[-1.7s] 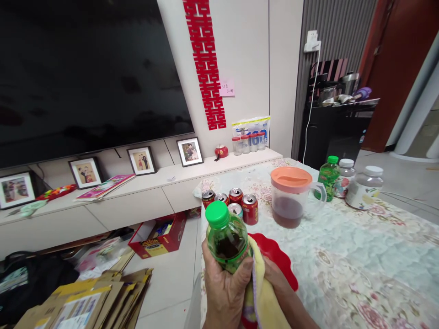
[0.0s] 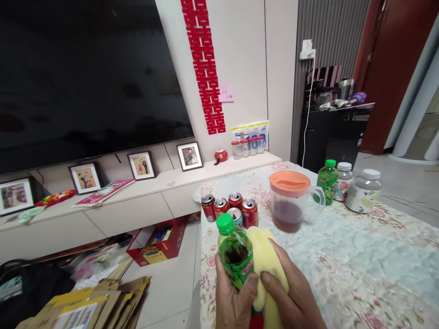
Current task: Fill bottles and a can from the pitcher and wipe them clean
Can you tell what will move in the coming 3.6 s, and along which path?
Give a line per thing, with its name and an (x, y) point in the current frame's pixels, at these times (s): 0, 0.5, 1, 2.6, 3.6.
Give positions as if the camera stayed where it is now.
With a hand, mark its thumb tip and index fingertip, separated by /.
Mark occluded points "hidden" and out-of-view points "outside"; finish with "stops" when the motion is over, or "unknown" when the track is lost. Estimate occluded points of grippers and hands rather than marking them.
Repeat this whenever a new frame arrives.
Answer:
green plastic bottle with green cap: (235, 254) (255, 269) hidden (247, 267) (248, 272)
yellow cloth: (267, 272) (281, 260) (272, 276) (268, 278) (270, 288)
left hand: (249, 266)/(226, 239) (270, 289)/(251, 250) unknown
right hand: (264, 269)/(262, 239) (275, 288)/(276, 250) (263, 253)/(251, 245) (271, 283)/(256, 278) (271, 283)/(256, 279)

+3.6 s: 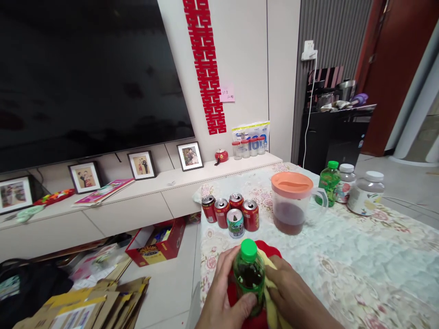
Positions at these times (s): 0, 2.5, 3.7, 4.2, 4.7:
green plastic bottle with green cap: (250, 276) (246, 274) hidden (240, 267) (225, 253)
yellow cloth: (272, 292) (270, 279) (277, 274) (266, 280) (261, 289)
right hand: (273, 287)/(257, 282) (264, 273)/(252, 259) (272, 255)/(256, 246) (265, 256)/(253, 246) (259, 263)/(243, 263)

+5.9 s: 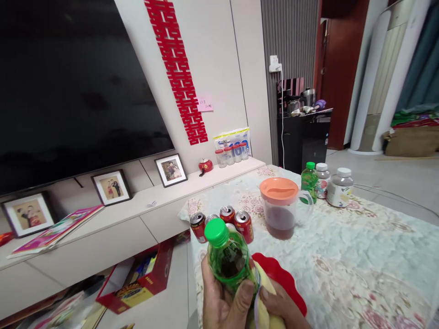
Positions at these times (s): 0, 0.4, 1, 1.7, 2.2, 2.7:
green plastic bottle with green cap: (229, 260) (221, 262) (256, 276) (248, 276) (245, 270) (242, 265)
yellow cloth: (264, 300) (259, 291) (290, 293) (284, 272) (284, 260) (271, 272)
left hand: (246, 270)/(217, 246) (236, 269)/(210, 247) (282, 287)/(251, 256) (265, 285)/(232, 254) unknown
right hand: (257, 286)/(241, 282) (253, 284)/(233, 274) (278, 296)/(265, 281) (276, 267)/(263, 241) (275, 262)/(264, 230) (262, 257)/(247, 244)

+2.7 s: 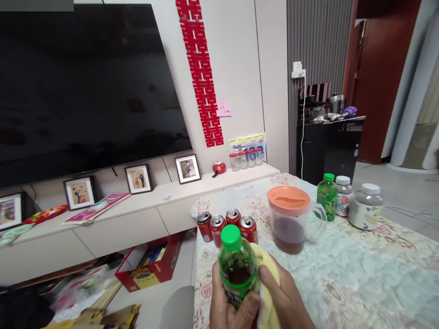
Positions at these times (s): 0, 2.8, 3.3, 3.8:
green plastic bottle with green cap: (237, 270) hidden hidden (243, 292)
yellow cloth: (268, 283) (259, 281) (261, 276) (268, 314)
right hand: (259, 265)/(247, 250) (256, 298)/(249, 303) (263, 276)/(253, 250) (264, 294)/(252, 292)

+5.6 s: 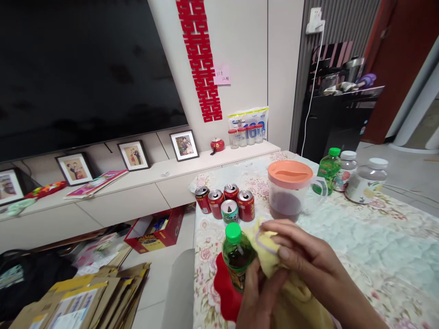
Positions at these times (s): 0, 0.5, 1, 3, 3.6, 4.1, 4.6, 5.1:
yellow cloth: (281, 277) (278, 269) (283, 243) (286, 272) (268, 287) (268, 257) (262, 261) (262, 259)
right hand: (276, 242)/(265, 227) (288, 276)/(276, 260) (300, 234)/(289, 229) (280, 254)/(278, 255) (249, 253)/(239, 259) (259, 242)/(251, 227) (260, 261)/(251, 264) (259, 248)/(249, 229)

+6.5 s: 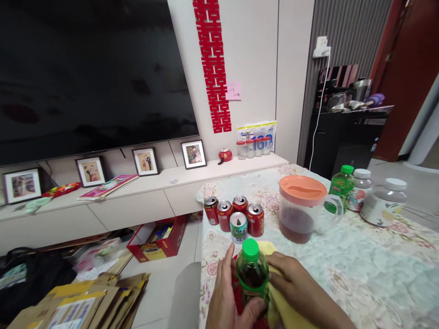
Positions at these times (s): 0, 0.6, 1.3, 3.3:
green plastic bottle with green cap: (252, 275) (253, 276) (255, 281) (241, 244)
left hand: (252, 292)/(233, 249) (251, 293)/(240, 253) (258, 304)/(242, 254) (258, 260)/(224, 227)

